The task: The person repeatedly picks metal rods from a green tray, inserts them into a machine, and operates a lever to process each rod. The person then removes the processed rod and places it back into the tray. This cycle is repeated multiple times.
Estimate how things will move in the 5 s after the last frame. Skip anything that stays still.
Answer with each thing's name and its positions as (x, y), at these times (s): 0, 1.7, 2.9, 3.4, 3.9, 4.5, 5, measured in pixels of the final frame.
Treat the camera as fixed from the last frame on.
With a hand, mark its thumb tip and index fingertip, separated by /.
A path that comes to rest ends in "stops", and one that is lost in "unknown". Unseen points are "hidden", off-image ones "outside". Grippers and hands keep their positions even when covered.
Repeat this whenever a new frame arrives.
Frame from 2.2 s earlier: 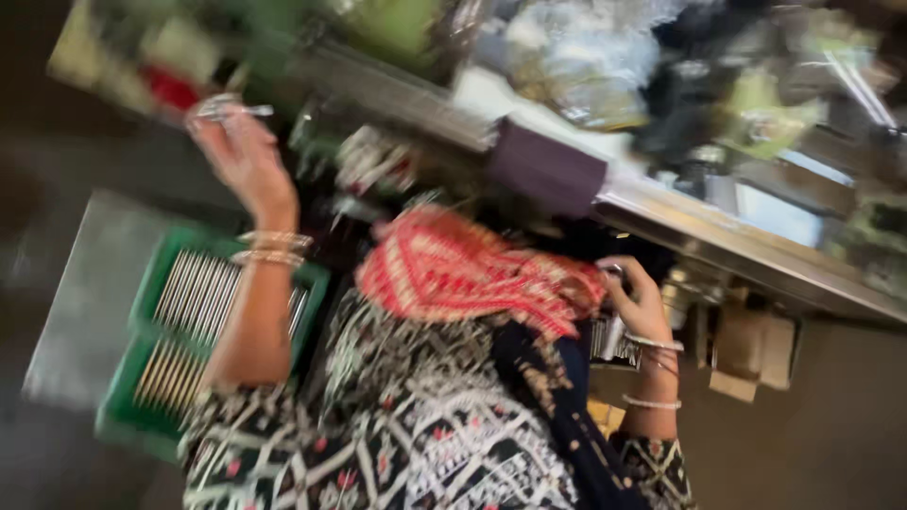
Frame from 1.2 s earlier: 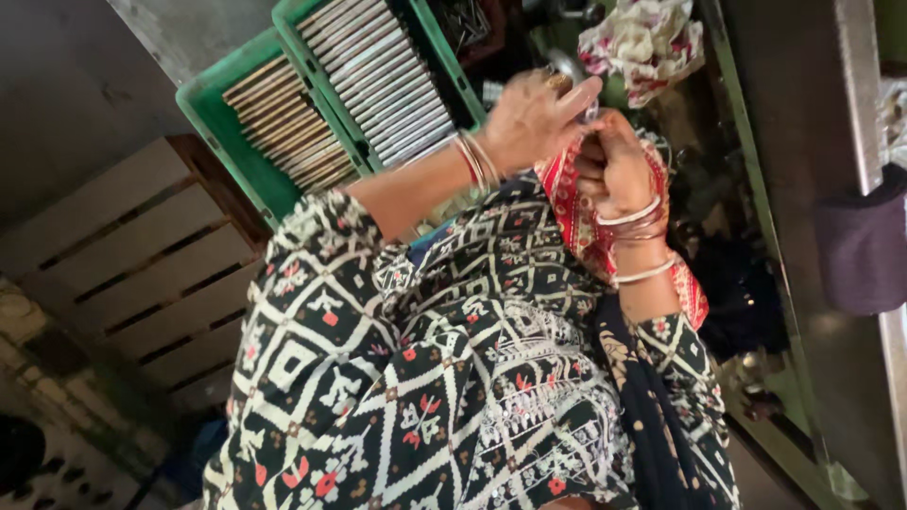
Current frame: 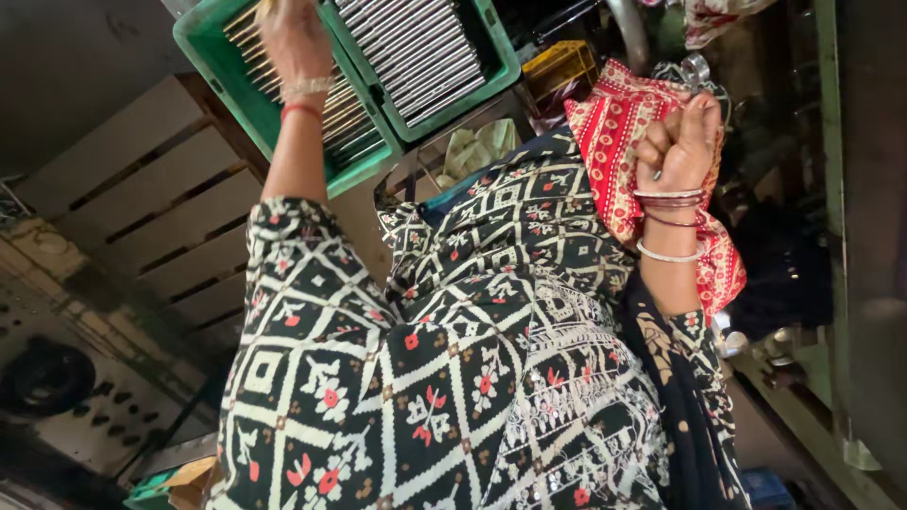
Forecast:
steel rod: hidden (550, 15) (645, 107) (672, 128) (752, 86) outside outside
round metal clamp collar: (694, 71) (678, 64) (620, 172) (668, 130) (746, 75) outside outside
left hand: outside (553, 28)/(568, 0) (666, 208)/(656, 195) (714, 171)/(663, 144) (831, 102)/(763, 98) outside outside
right hand: (703, 98)/(690, 103) (692, 93)/(671, 102) (633, 165)/(605, 201) (735, 216)/(709, 219) (873, 424)/(857, 412) outside outside

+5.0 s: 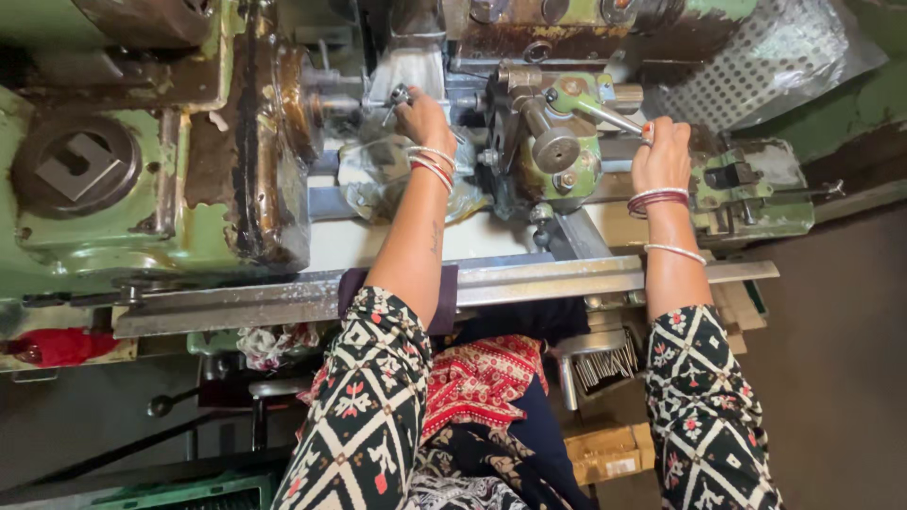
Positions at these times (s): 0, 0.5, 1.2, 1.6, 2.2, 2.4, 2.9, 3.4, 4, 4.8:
steel rod: (445, 103) (445, 103) (445, 103) (427, 106) (413, 129) (418, 126) (418, 125) (438, 143) (81, 456) outside
steel rod: (432, 120) (428, 118) (426, 115) (425, 111) (409, 112) (412, 108) (408, 106) (408, 106) (408, 106) hidden
round metal clamp collar: (400, 96) (393, 93) (392, 91) (394, 90) (371, 104) (371, 106) (362, 104) (364, 107) (364, 107) hidden
round metal clamp collar: (366, 105) (366, 105) (366, 105) (369, 104) hidden hidden hidden hidden (48, 381) (212, 463)
left hand: (407, 80)/(407, 94) (399, 79)/(405, 95) (395, 77)/(405, 90) (401, 74)/(408, 79) (367, 84)/(381, 91) (368, 83)/(382, 87) (360, 77)/(374, 76) (461, 121)/(439, 123) (38, 399)/(46, 378) (185, 502)/(158, 506)
right hand: (651, 138)/(651, 128) (649, 138)/(650, 128) (652, 139)/(652, 126) (648, 132)/(645, 128) (654, 128)/(654, 121) (655, 128)/(654, 122) (662, 144)/(658, 125) (731, 286)/(724, 265) (537, 368)/(526, 354) (228, 457)/(225, 463)

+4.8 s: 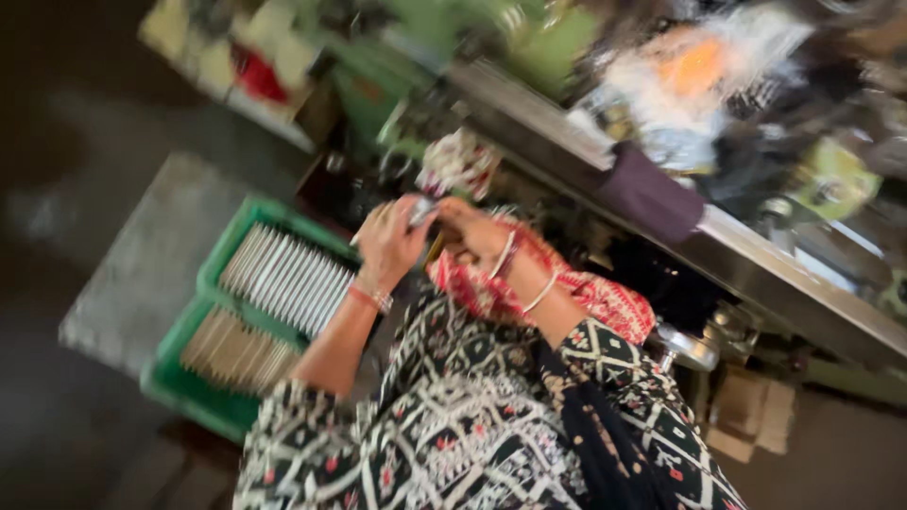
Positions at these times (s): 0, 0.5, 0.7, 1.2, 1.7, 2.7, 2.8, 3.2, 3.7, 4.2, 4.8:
steel rod: (390, 227) (398, 224) (403, 225) (258, 252) hidden hidden hidden hidden hidden hidden hidden
steel rod: hidden hidden hidden hidden hidden (320, 231) (396, 215) (453, 214) (433, 210) (426, 244) (356, 206)
round metal clamp collar: (422, 211) (430, 209) (429, 208) (491, 196) (479, 196) (467, 201) (461, 198) (461, 194) (469, 215) (472, 278) (352, 202)
left hand: (432, 215)/(418, 204) (440, 213)/(417, 194) (440, 215)/(427, 213) (266, 244)/(269, 231) (294, 360)/(295, 357) (336, 229)/(332, 216) (405, 219)/(403, 201) (460, 213)/(460, 182) (477, 229)/(479, 218) (482, 265)/(465, 258) (390, 182)/(365, 202)
right hand: (442, 214)/(437, 216) (456, 208)/(448, 219) (454, 200)/(451, 202) (488, 212)/(485, 217) (498, 206)/(498, 210) (486, 210)/(482, 218) (483, 209)/(476, 219) (481, 209)/(473, 219) (488, 219)/(489, 237) (467, 285)/(491, 297) (660, 282)/(647, 286)

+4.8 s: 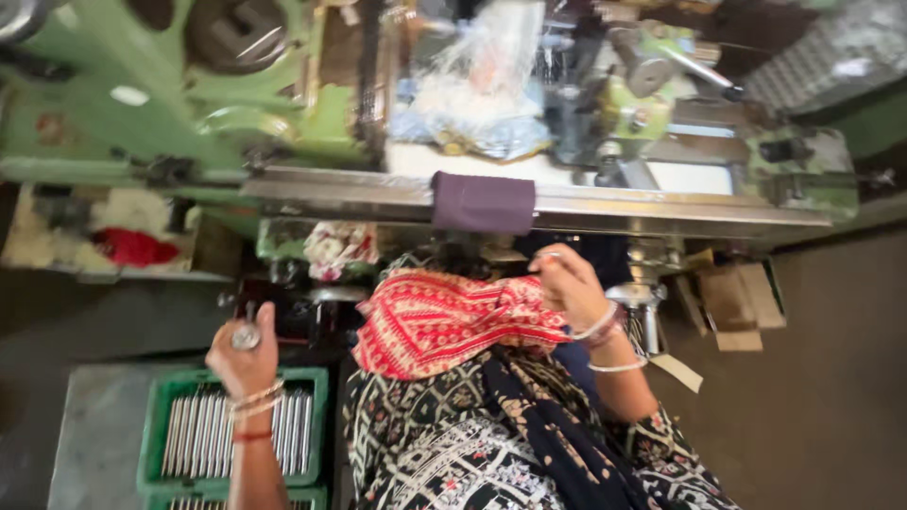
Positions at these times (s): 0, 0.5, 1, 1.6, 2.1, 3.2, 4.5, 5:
steel rod: hidden (550, 12) (550, 12) (550, 12) (550, 12) (549, 3) (527, 26) (516, 32)
steel rod: (247, 340) (383, 256) (528, 52) (515, 47) (516, 44) (516, 38) (502, 30) (507, 34)
round metal clamp collar: hidden (461, 26) (461, 26) (461, 26) (461, 26) (466, 25) (429, 47) (428, 49)
round metal clamp collar: (245, 336) (370, 260) (496, 19) (483, 26) (484, 23) (484, 19) (457, 31) (453, 31)
left hand: (268, 301)/(255, 331) (432, 218)/(407, 238) outside/(533, 2) (506, 2)/(506, 16) outside/(505, 13) outside/(511, 11) outside/(481, 3) (496, 5)/(495, 21)
right hand: (546, 262)/(538, 270) (721, 222)/(714, 226) (779, 48)/(778, 34) (726, 82)/(727, 70) (725, 84)/(727, 68) (729, 73)/(729, 63) (710, 95)/(718, 87) (866, 132)/(870, 112)

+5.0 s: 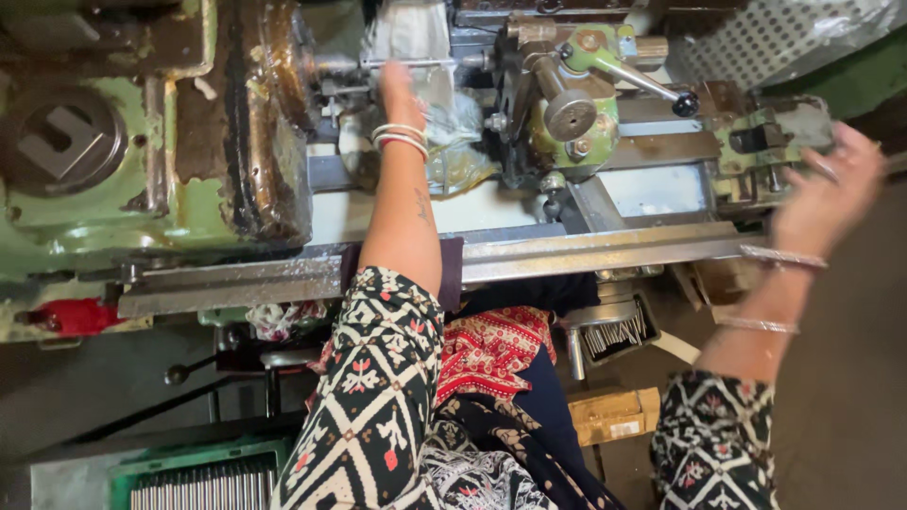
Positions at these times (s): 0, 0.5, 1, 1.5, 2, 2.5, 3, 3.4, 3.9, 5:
steel rod: (405, 93) (426, 69) (103, 442) (170, 488) (202, 460) outside hidden hidden hidden hidden
steel rod: hidden hidden hidden hidden hidden hidden hidden hidden outside (262, 439)
round metal clamp collar: (333, 93) (218, 243) (79, 423) (194, 450) (218, 446) (268, 377) (282, 365) (269, 377) (282, 378) (255, 388)
left hand: (396, 38)/(402, 53) (449, 79)/(428, 48) (79, 411)/(68, 414) (185, 465)/(152, 467) (223, 444)/(186, 444) outside/(119, 500) outside outside outside (254, 418)/(241, 383)
right hand: (838, 158)/(843, 132) (659, 264)/(676, 235) (435, 370)/(426, 364) (223, 415)/(228, 422) (246, 422)/(248, 432) (293, 369)/(299, 373) (308, 362)/(315, 364) (297, 370)/(304, 373) (306, 373)/(314, 376) (284, 382)/(283, 402)

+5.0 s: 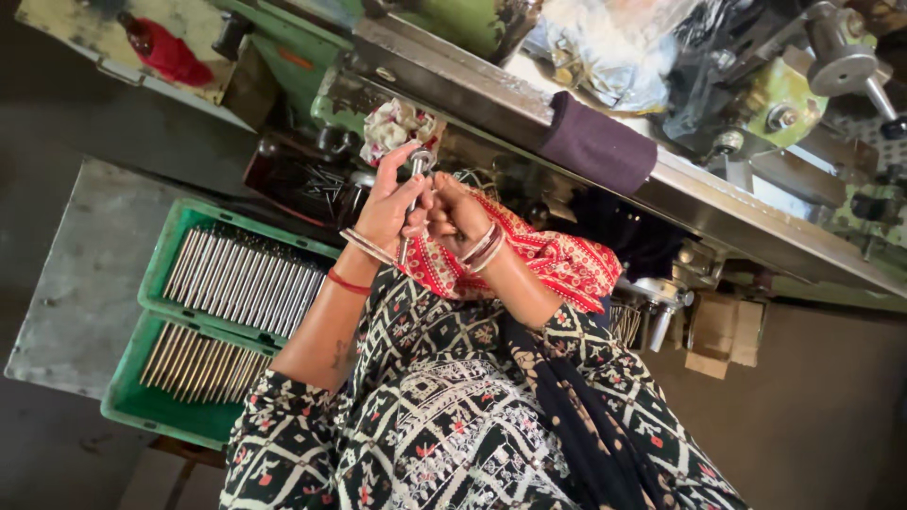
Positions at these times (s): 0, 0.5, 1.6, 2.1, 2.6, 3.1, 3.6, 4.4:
steel lever with black knob: (876, 93) (876, 93) (876, 93) (876, 93) (876, 93) (872, 64) stops
steel rod: (411, 205) (412, 209) (374, 217) (483, 193) outside outside outside outside
round metal clamp collar: (421, 160) (423, 164) (426, 237) (487, 193) outside outside outside outside
left hand: (419, 181)/(416, 147) (419, 179)/(417, 150) (446, 235)/(418, 232) (525, 183)/(489, 190) outside outside outside outside
right hand: (439, 172)/(430, 189) (454, 171)/(446, 174) (455, 209)/(449, 231) (695, 239)/(683, 242) outside (870, 110)/(874, 105) (867, 114)/(875, 104) (865, 117)/(876, 106)

